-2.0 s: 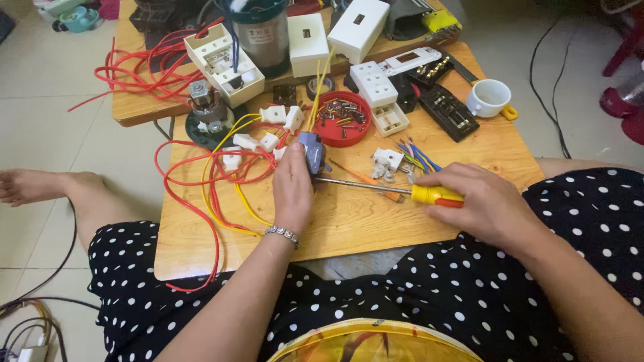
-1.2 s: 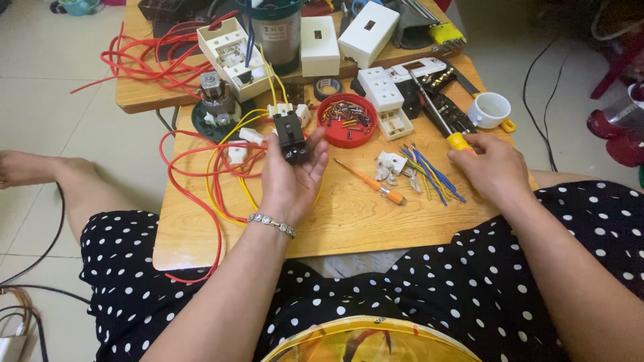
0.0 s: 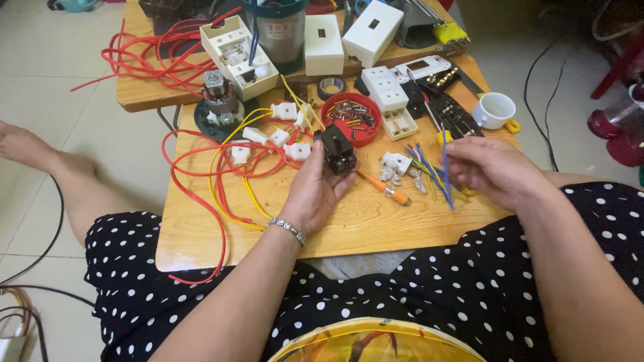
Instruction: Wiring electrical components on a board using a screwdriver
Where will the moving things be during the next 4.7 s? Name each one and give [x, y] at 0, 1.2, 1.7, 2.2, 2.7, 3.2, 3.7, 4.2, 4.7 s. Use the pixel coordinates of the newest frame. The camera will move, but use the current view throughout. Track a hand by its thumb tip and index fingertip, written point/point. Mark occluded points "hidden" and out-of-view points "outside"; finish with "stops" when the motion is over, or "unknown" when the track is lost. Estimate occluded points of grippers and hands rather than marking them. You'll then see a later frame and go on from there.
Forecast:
short blue wire: [446, 169] [362, 223] [361, 221] [354, 223] [339, 226] [340, 225] [336, 229] [331, 224] [331, 217]
left hand: [317, 143]/[340, 143] [323, 144]/[334, 142] [330, 146]/[339, 140] [327, 147]/[339, 141] [313, 144]/[326, 139] [318, 141]/[334, 141] [320, 143]/[332, 142] [299, 133]/[329, 148] [297, 135]/[332, 156]
right hand: [450, 147]/[449, 152] [353, 202]/[353, 202] [353, 199]/[352, 199] [350, 202]/[348, 202] [338, 198]/[336, 199] [340, 197]/[337, 196] [340, 199]/[339, 205] [332, 214]/[331, 214] [332, 213]/[331, 213]

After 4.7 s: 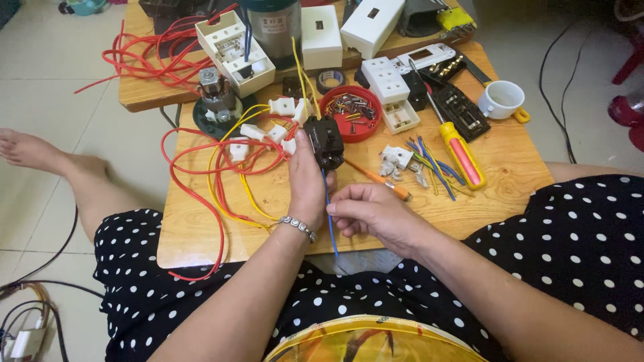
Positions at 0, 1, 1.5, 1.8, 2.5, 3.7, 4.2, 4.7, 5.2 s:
black switch with yellow wires: [325, 142] [317, 148] [319, 148] [320, 151] [323, 152] [333, 158] stops
small orange tester screwdriver: [375, 177] [379, 160] [359, 171] [361, 173] [365, 175] [368, 188] [368, 188] [373, 189] [366, 190]
short blue wire: [329, 213] [297, 221] [297, 221] [298, 222] [301, 223] [302, 234] stops
left hand: [293, 130]/[330, 150] [295, 133]/[316, 150] [298, 135]/[317, 155] [302, 135]/[317, 161] [305, 138]/[318, 162] [322, 145]/[330, 141] stops
right hand: [331, 209]/[330, 208] [385, 167]/[377, 160] [372, 181]/[366, 176] [373, 183]/[370, 176] [374, 187]/[372, 178] [384, 193]/[382, 198] [378, 197]/[378, 191] [371, 203]/[373, 189] [375, 187]/[371, 203]

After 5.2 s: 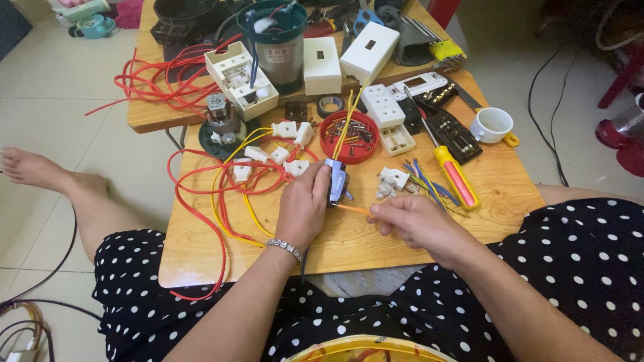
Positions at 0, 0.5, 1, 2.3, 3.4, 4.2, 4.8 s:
short blue wire: [305, 255] [306, 256] [308, 254] [306, 259] [306, 258] [309, 256] [315, 243]
right hand: [377, 208]/[372, 224] [375, 209]/[376, 227] [376, 219]/[374, 218] [375, 224]/[368, 215] [369, 225]/[361, 220] [366, 217]/[359, 220] [359, 222]/[359, 223]

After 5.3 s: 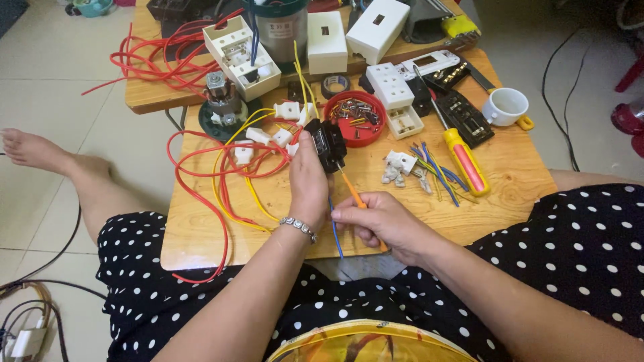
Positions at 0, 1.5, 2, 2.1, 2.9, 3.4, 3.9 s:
black switch with yellow wires: [327, 145] [332, 160] [336, 162] [338, 164] [342, 169] stops
small orange tester screwdriver: [359, 203] [368, 191] [373, 192] [375, 193] [363, 203] stops
short blue wire: [334, 222] [312, 229] [311, 231] [313, 232] [305, 247] [305, 256] [306, 258]
left hand: [301, 134]/[327, 150] [313, 145]/[332, 159] [318, 147]/[333, 166] [322, 148]/[336, 167] [329, 154]/[335, 158] [333, 156]/[337, 160] [333, 157]/[335, 158]
right hand: [334, 214]/[337, 218] [367, 202]/[360, 188] [372, 203]/[363, 194] [374, 204]/[365, 195] [369, 204]/[360, 206] stops

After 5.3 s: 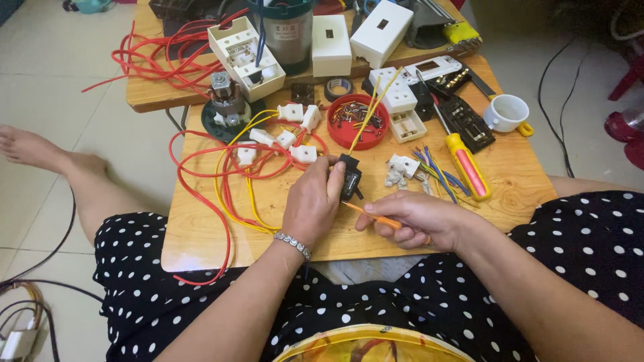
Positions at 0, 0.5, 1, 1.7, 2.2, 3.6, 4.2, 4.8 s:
black switch with yellow wires: [349, 177] [331, 160] [324, 150] [334, 150] [330, 151] [366, 176] [360, 180] [351, 178]
small orange tester screwdriver: [377, 217] [400, 177] [399, 172] [397, 177] stops
short blue wire: hidden [313, 234] [320, 227] [327, 226] [334, 221] hidden hidden [329, 198]
left hand: [341, 165]/[340, 164] [315, 145]/[325, 154] [303, 136]/[327, 147] [310, 135]/[332, 155] [305, 132]/[328, 158] [357, 161]/[363, 172] [355, 168]/[345, 175] [334, 212]/[335, 167]
right hand: [365, 204]/[367, 222] [393, 191]/[393, 170] [388, 190]/[391, 163] [341, 217]/[339, 223] [340, 213]/[336, 214] [375, 163]/[373, 169] [363, 175]/[368, 167] [362, 172]/[364, 165]

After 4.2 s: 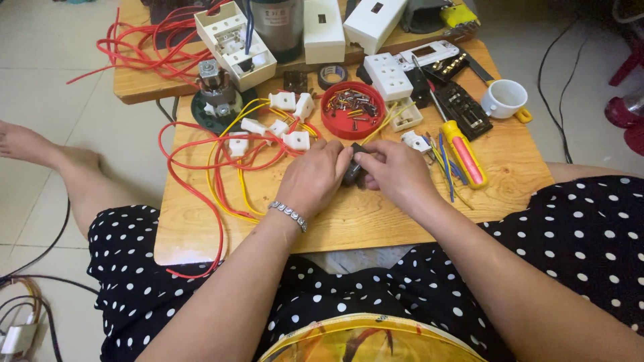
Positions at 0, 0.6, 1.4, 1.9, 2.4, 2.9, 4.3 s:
black switch with yellow wires: [354, 165] [345, 163] [340, 163] [339, 160] [339, 159] [338, 156] [341, 154]
large yellow-handled screwdriver: [450, 129] [450, 129] [450, 129] [446, 126] [431, 147] [423, 229] [420, 229]
short blue wire: hidden [323, 184] [314, 176] [316, 174] [318, 172] hidden hidden
left hand: [348, 152]/[339, 160] [328, 198]/[329, 152] [320, 189]/[321, 162] [319, 184]/[322, 161] [317, 179]/[321, 166] [315, 174]/[317, 162] [319, 171]/[319, 158]
right hand: [358, 160]/[363, 152] [357, 156]/[359, 150] [351, 157]/[353, 153] [437, 137]/[457, 129] [432, 159]/[434, 152] [440, 237]/[428, 229] [438, 262]/[433, 229]

